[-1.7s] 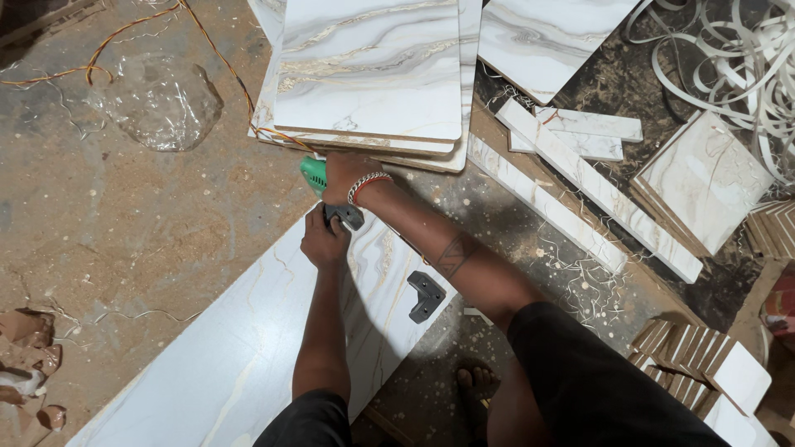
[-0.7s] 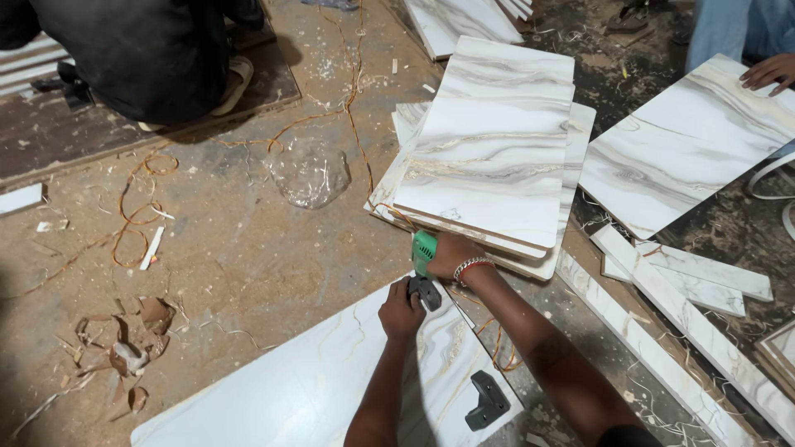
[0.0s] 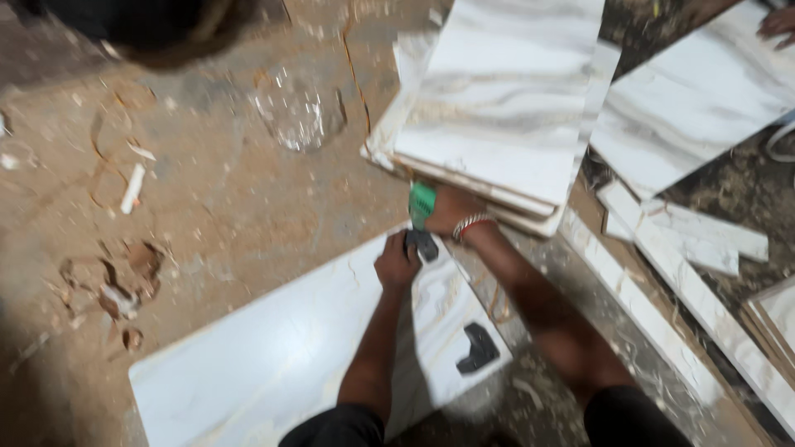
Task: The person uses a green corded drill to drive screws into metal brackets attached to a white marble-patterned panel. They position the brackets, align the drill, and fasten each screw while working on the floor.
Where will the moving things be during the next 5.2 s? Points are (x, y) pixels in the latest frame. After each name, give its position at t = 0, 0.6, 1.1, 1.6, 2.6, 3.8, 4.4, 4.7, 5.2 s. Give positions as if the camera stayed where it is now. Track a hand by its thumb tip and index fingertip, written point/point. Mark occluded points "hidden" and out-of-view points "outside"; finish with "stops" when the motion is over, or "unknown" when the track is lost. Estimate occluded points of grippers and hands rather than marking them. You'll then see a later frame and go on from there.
right hand: (427, 222)/(437, 210) (437, 225)/(436, 196) (442, 227)/(438, 198) stops

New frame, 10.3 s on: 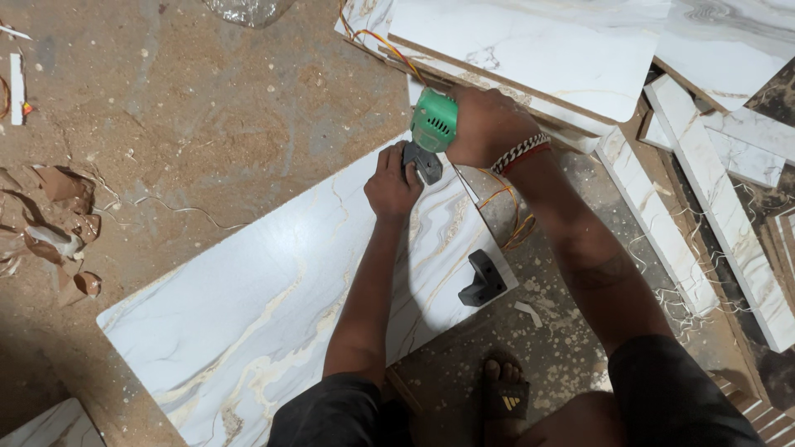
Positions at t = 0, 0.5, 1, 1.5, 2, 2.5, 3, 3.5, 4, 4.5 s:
green corded drill: (434, 120) (435, 121) (434, 121) (427, 123) (446, 123) (446, 125) (458, 151) (451, 151) (478, 185) (490, 186)
right hand: (453, 143)/(453, 98) (456, 147)/(453, 100) (456, 146)/(454, 101) (450, 150)/(445, 99) (474, 144)/(461, 104) (471, 140)/(463, 112) (464, 175)/(463, 130) (472, 160)/(461, 130) (493, 213)/(489, 157) (498, 215)/(503, 160)

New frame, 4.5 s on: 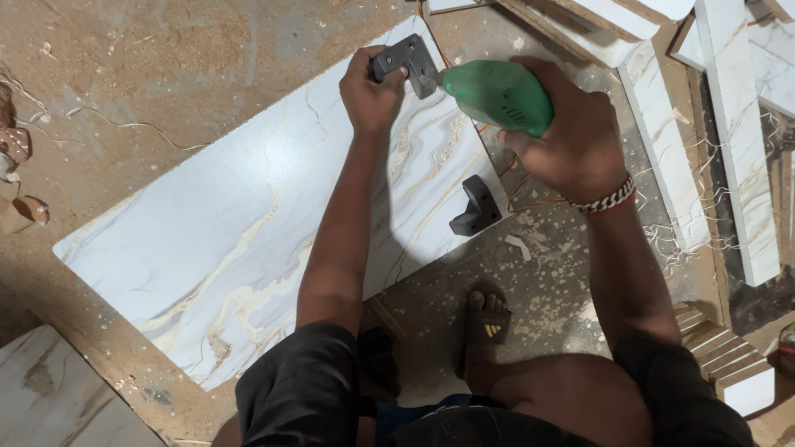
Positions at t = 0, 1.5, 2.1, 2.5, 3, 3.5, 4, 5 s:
green corded drill: (497, 96) (448, 137) (451, 175) (454, 207) (445, 219) (410, 231) stops
black L-shaped bracket: (409, 61) (463, 7) (391, 209) (402, 200) (396, 204) (421, 233) stops
left hand: (400, 71)/(389, 56) (436, 37)/(404, 3) (378, 211)/(396, 207) (389, 202)/(405, 212) (381, 204)/(400, 197) (411, 214)/(427, 214) (420, 218)/(435, 215) (414, 220)/(431, 218)
right hand: (502, 134)/(516, 62) (449, 157)/(446, 145) (458, 190)/(480, 162) (475, 219)/(479, 194) (486, 226)/(461, 195) (432, 235)/(433, 232) (438, 234)/(443, 235) (456, 230)/(430, 220)

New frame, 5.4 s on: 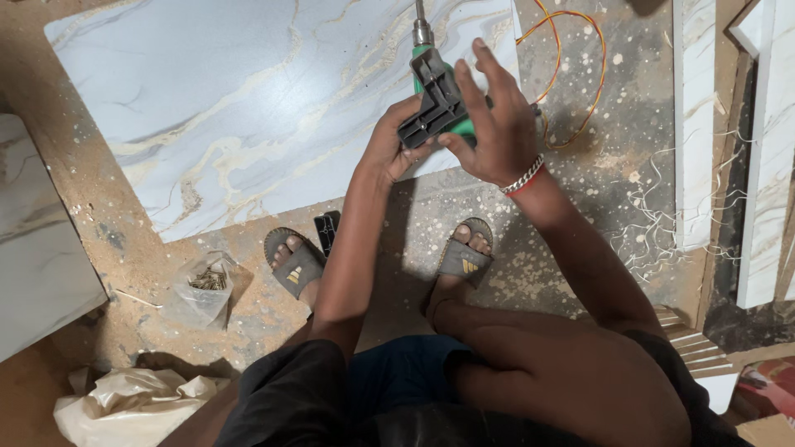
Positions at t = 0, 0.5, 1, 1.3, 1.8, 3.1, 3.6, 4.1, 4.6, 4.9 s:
green corded drill: (426, 75) (426, 75) (426, 75) (426, 75) (437, 89) (452, 167) (449, 156) (464, 163) stops
black L-shaped bracket: (436, 104) (435, 104) (433, 109) (433, 108) (409, 106) (391, 85) (406, 91) (401, 94) (408, 93) (407, 93)
left hand: (423, 96)/(441, 106) (426, 96)/(446, 102) (424, 98)/(444, 104) (425, 97)/(445, 102) (396, 99)/(404, 116) (378, 84)/(374, 102) (390, 89)/(392, 110) (393, 92)/(393, 111) (398, 94)/(403, 115) (395, 95)/(396, 116)
right hand: (431, 137)/(448, 64) (428, 141)/(444, 66) (422, 149)/(436, 75) (425, 150)/(433, 77) (447, 145)/(455, 69) (462, 199)/(482, 159) (459, 198)/(479, 151) (474, 201)/(497, 156) (466, 200)/(489, 156) (479, 191)/(491, 158)

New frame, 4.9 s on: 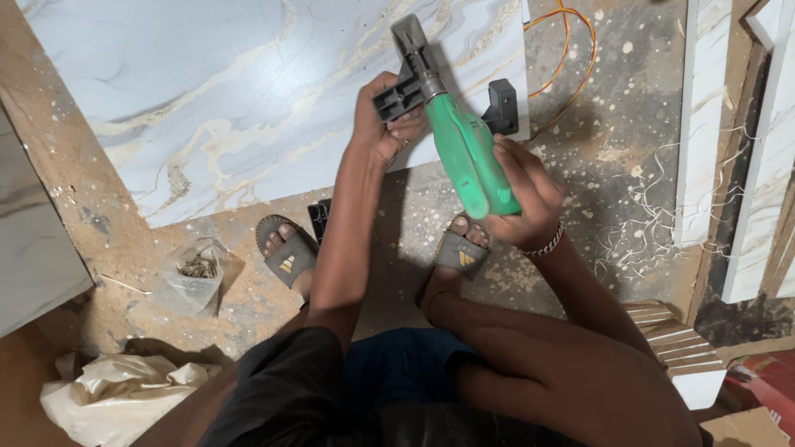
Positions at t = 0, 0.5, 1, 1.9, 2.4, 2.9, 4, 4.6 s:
green corded drill: (466, 151) (473, 158) (465, 194) (478, 191) (463, 186) (462, 191) (466, 192) (482, 200)
black L-shaped bracket: (409, 77) (405, 77) (399, 64) (428, 74) (434, 70) (429, 72) (421, 68) (410, 64)
left hand: (396, 79)/(396, 102) (395, 76)/(394, 96) (387, 66)/(392, 84) (413, 76)/(414, 98) (414, 75)/(420, 96) (411, 72)/(416, 93) (401, 67)/(409, 86) (396, 64)/(410, 72)
right hand: (482, 185)/(496, 151) (482, 196)/(510, 159) (463, 221)/(499, 192) (471, 209)/(501, 175) (468, 215)/(487, 177) (476, 213)/(495, 185) (465, 220)/(499, 184) (482, 213)/(503, 180)

